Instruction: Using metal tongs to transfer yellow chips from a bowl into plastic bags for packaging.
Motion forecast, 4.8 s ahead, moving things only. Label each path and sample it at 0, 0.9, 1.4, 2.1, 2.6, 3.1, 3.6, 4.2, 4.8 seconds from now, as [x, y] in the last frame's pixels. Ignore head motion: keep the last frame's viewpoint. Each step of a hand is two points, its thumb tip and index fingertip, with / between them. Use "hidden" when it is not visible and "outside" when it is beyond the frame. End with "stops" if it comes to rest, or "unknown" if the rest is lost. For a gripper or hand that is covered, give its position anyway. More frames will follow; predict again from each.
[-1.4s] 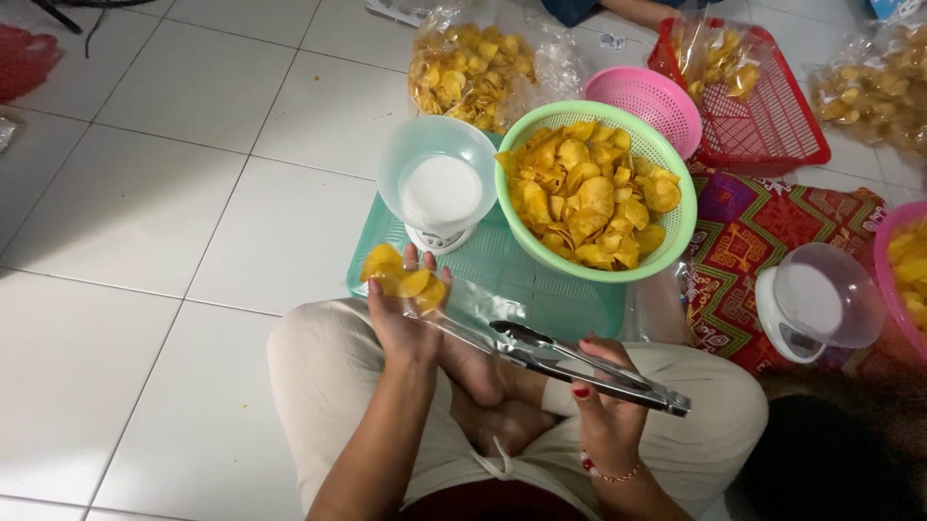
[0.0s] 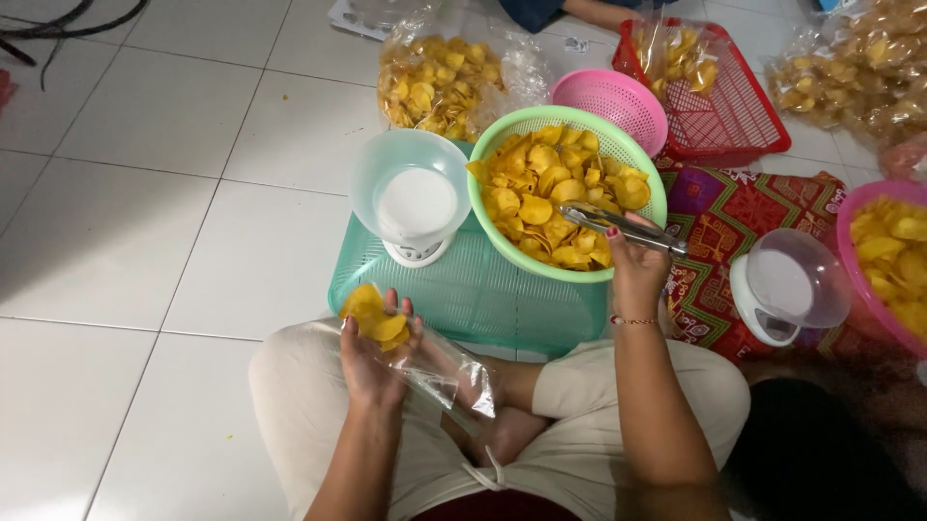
metal tongs: [623, 227] [654, 264] [569, 383] [491, 400] [484, 408] [474, 407] [597, 360] [649, 289] [639, 276]
small clear plastic bag with chips: [413, 352] [416, 332] [434, 328] [429, 334] [420, 340] [415, 336] [399, 339] [419, 344] [422, 357]
tongful of yellow chips: hidden [532, 239] [449, 346] [418, 323] [409, 333] [403, 330] [369, 324] [397, 328] [410, 338]
left hand: [347, 315]/[369, 293] [348, 306]/[375, 286] [367, 300]/[392, 277] [380, 303]/[405, 280] [384, 303]/[403, 283] [382, 303]/[398, 287] [334, 301]/[351, 287] [379, 309]/[387, 287] [376, 311]/[391, 280]
right hand: [610, 228]/[628, 213] [645, 267]/[652, 251] [540, 394]/[558, 369] [483, 406]/[484, 408] [476, 414]/[482, 414] [472, 416]/[475, 410] [563, 386]/[598, 339] [616, 300]/[670, 268] [611, 285]/[660, 255]

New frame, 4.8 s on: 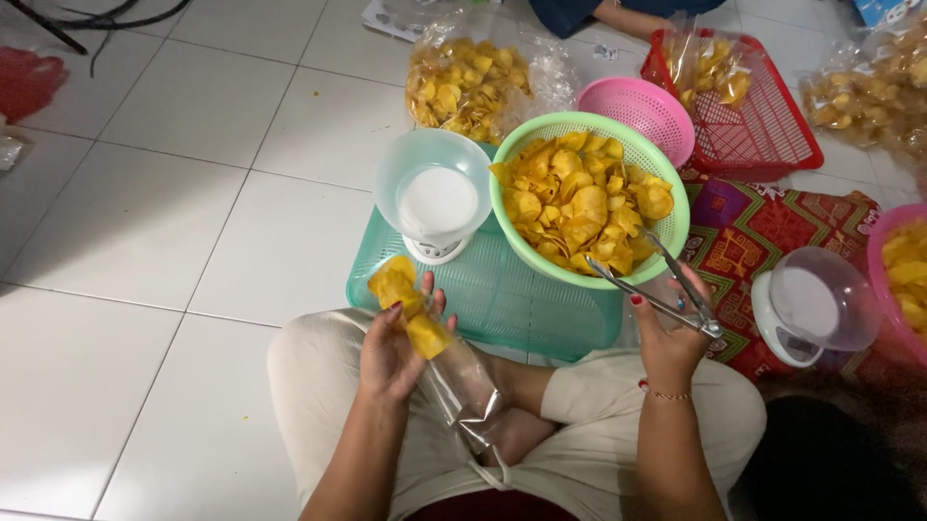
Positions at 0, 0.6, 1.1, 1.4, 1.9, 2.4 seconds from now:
metal tongs: [660, 287] [636, 247] [583, 254] [637, 232] [615, 248] [617, 238]
right hand: [631, 295]/[683, 267] [607, 257]/[651, 229] [561, 261]/[581, 240] [612, 231]/[631, 221] [592, 247]/[608, 235] [596, 237]/[610, 226]

